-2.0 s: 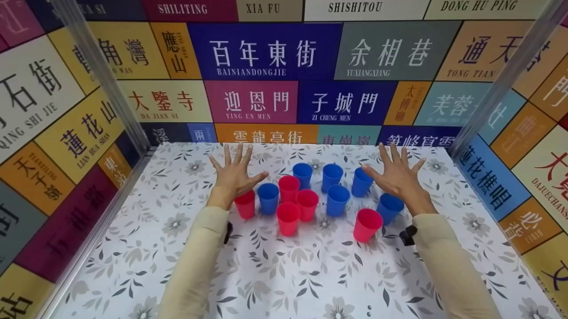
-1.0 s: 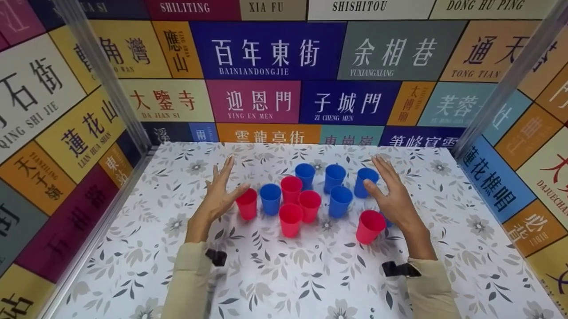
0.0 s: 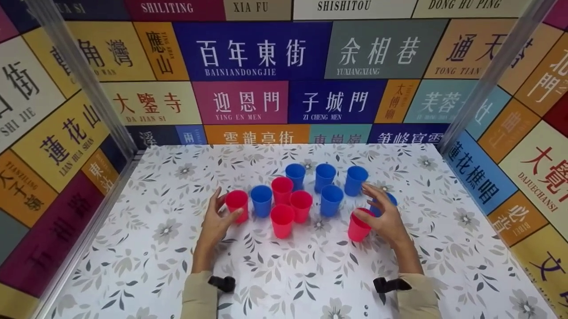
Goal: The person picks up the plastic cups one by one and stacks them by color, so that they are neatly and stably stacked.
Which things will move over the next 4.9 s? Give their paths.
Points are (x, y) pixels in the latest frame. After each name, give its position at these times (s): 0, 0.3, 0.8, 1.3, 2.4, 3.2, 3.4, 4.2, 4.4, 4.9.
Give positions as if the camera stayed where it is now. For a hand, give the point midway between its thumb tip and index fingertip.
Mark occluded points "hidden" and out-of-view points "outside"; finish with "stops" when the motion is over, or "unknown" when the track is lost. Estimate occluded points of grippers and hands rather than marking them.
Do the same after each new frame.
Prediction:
red plastic cup: (359, 225) (359, 225) (361, 224) (362, 223) (356, 214) (328, 211) (322, 206) (281, 187) (270, 184) (254, 180)
right hand: (364, 194) (362, 200) (365, 210) (364, 215) (360, 206) (332, 200) (324, 195) (285, 175) (272, 171) (254, 165)

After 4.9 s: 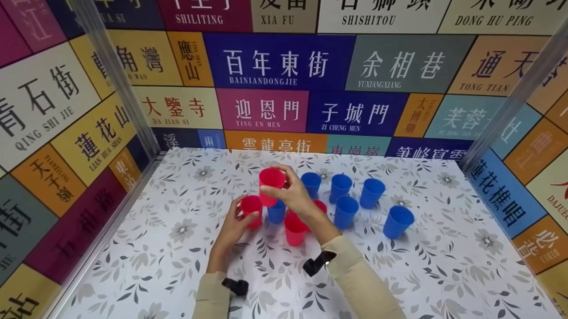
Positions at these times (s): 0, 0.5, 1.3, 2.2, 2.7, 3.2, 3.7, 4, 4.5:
red plastic cup: (271, 186) (257, 186) (253, 193) (253, 205) stops
right hand: (271, 172) (258, 172) (254, 181) (313, 192) (326, 192) (326, 197) (324, 203) stops

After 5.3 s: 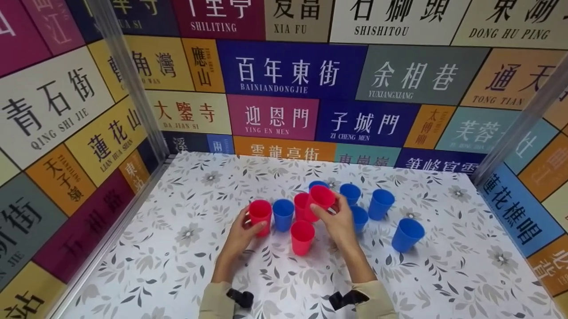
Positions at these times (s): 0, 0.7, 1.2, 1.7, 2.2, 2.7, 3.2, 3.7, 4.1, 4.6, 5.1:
red plastic cup: (319, 202) (286, 194) (268, 191) (261, 197) (260, 208) stops
red plastic cup: (302, 237) (302, 237) (302, 237) (302, 237) (302, 237) (302, 237) (302, 237) (301, 238) (301, 239) (305, 236) (298, 223)
right hand: (326, 193) (292, 184) (274, 181) (268, 186) (276, 196) (303, 204) (308, 213) (306, 225) (306, 229) (307, 224) (300, 214)

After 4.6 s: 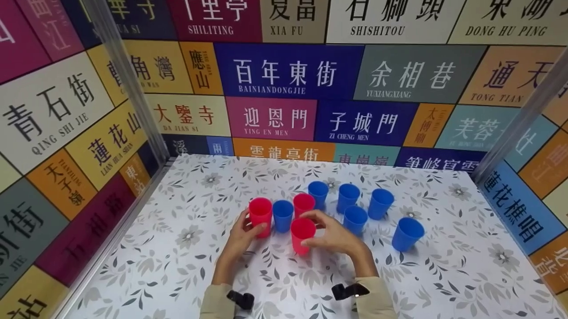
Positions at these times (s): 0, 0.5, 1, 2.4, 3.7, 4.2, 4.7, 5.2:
red plastic cup: (303, 236) (294, 224) (291, 211) (258, 193) (259, 206) stops
right hand: (306, 225) (299, 215) (298, 203) (263, 181) (299, 186) (313, 187) (312, 193) (311, 196)

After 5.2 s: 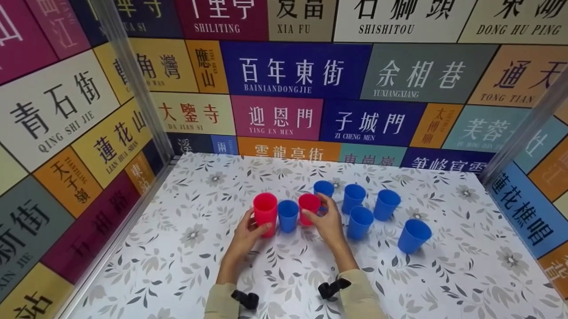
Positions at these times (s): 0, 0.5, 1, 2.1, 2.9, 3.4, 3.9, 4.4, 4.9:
red plastic cup: (308, 209) (308, 210) (308, 209) (313, 196) (286, 182) (269, 183) (263, 195) (265, 202) (264, 201)
right hand: (317, 196) (317, 198) (317, 197) (321, 184) (294, 170) (276, 169) (268, 181) (277, 184) (321, 184)

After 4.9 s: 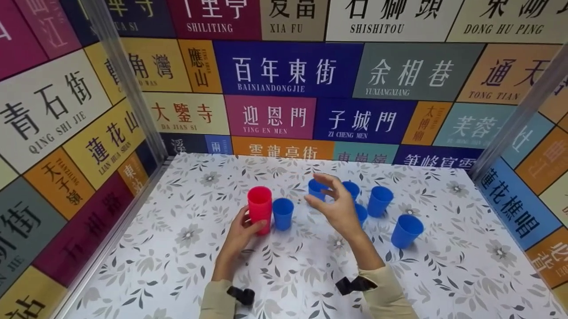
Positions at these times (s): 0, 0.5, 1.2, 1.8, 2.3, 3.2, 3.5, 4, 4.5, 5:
blue plastic cup: (282, 214) (282, 214) (282, 214) (282, 214) (282, 214) (282, 214) (282, 214) (284, 212) (289, 210) (297, 198)
left hand: (265, 206) (255, 203) (242, 187) (274, 190) (287, 198) (288, 208) (290, 209) (291, 204) (292, 203) (302, 191)
right hand: (316, 181) (357, 187) (405, 193) (421, 203) (415, 214) (414, 216) (412, 218) stops

